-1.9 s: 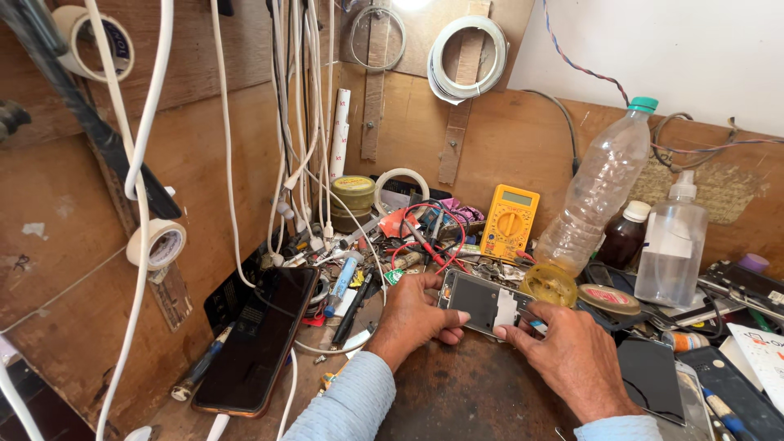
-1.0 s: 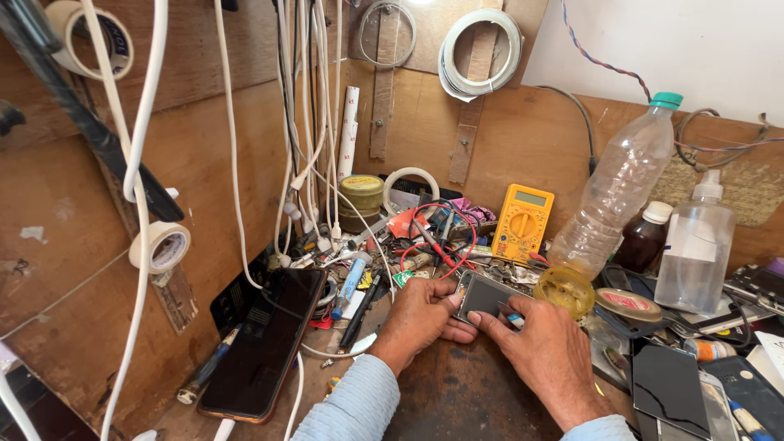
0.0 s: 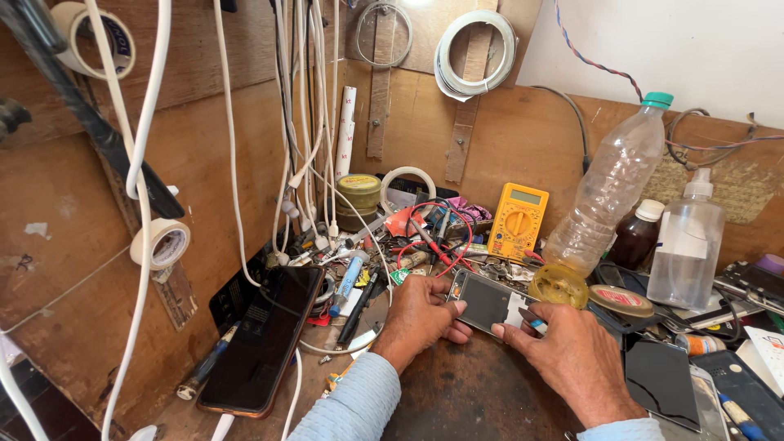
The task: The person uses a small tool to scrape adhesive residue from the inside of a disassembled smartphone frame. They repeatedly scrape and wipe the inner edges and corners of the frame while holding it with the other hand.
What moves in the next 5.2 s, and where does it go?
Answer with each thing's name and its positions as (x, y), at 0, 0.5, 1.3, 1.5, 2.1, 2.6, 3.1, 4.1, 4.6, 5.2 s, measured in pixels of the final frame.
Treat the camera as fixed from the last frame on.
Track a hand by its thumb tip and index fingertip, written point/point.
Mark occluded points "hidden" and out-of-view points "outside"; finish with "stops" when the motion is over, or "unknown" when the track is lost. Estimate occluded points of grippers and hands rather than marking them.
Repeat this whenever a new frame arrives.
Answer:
disassembled smartphone frame: (497, 307) (500, 311) (494, 303) (495, 305) (495, 306) (494, 306) (495, 307) (506, 286) (479, 329) (452, 302)
small blue and white tube-shaped tool: (537, 323) (564, 325) (522, 318) (529, 322) (532, 323) (541, 328) (548, 331) (571, 320) (551, 317) (497, 334)
left hand: (462, 306)/(461, 294) (463, 304)/(461, 294) (467, 305)/(468, 297) (466, 305)/(466, 295) (473, 317)/(459, 298) (470, 315)/(456, 293) (469, 316)/(454, 297) (489, 313)/(485, 290) (478, 325)/(482, 298) (456, 298)/(449, 270)
right hand: (499, 330)/(531, 333) (518, 323)/(550, 337) (483, 324)/(518, 336) (490, 327)/(523, 336) (494, 329)/(525, 333) (504, 336)/(536, 334) (510, 338)/(541, 332) (548, 281)/(546, 301) (526, 294)/(522, 320) (502, 345)/(479, 298)

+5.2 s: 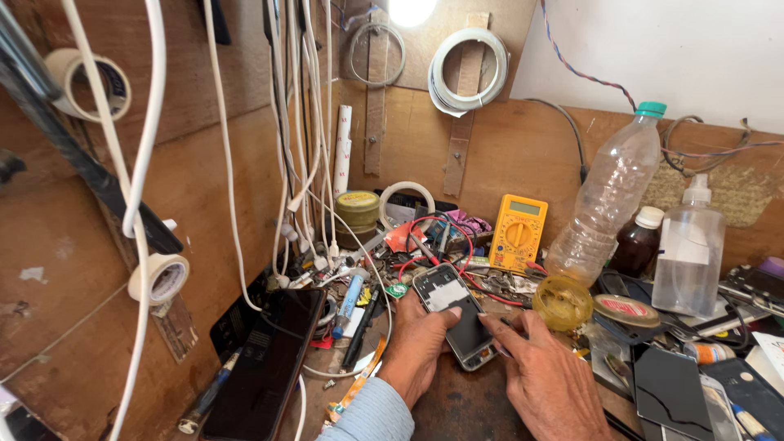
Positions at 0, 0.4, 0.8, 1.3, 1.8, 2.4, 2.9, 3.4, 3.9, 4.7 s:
disassembled smartphone frame: (456, 315) (458, 315) (461, 318) (465, 327) (474, 331) (466, 320) (464, 311) stops
small blue and white tube-shaped tool: (502, 347) (504, 350) (502, 347) hidden hidden (557, 339) (528, 319) (520, 321) stops
left hand: (459, 311)/(452, 283) (460, 313)/(452, 283) (464, 315)/(458, 285) (468, 323)/(461, 289) (472, 314)/(471, 291) (468, 315)/(461, 288) (462, 303)/(460, 286) (458, 299)/(459, 284) (463, 310)/(450, 279) (463, 315)/(458, 283)
right hand: (508, 358)/(483, 310) (515, 367)/(487, 312) (507, 362)/(484, 306) (501, 343)/(483, 299) (550, 297)/(565, 303) (555, 299)/(532, 297) (526, 318)/(530, 321) (513, 326)/(521, 315) (517, 328)/(520, 319) (511, 328)/(519, 321)

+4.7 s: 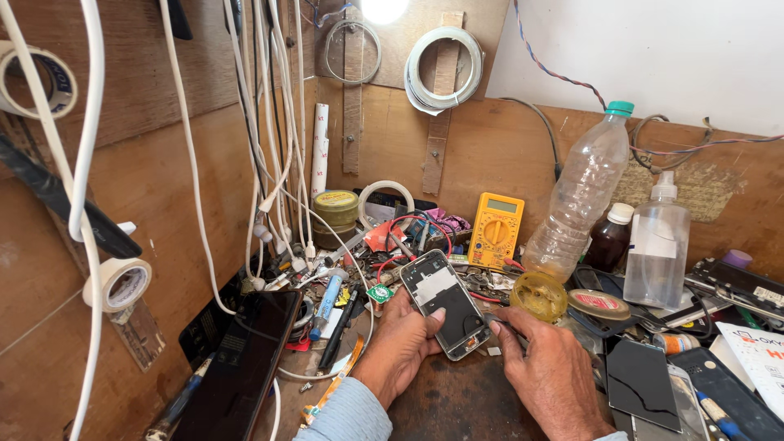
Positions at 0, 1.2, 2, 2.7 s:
small blue and white tube-shaped tool: (497, 321) (496, 325) (500, 330) (506, 348)
right hand: (490, 324)/(499, 317) (491, 324)/(494, 317) (492, 324)/(496, 321) (492, 334)/(493, 339)

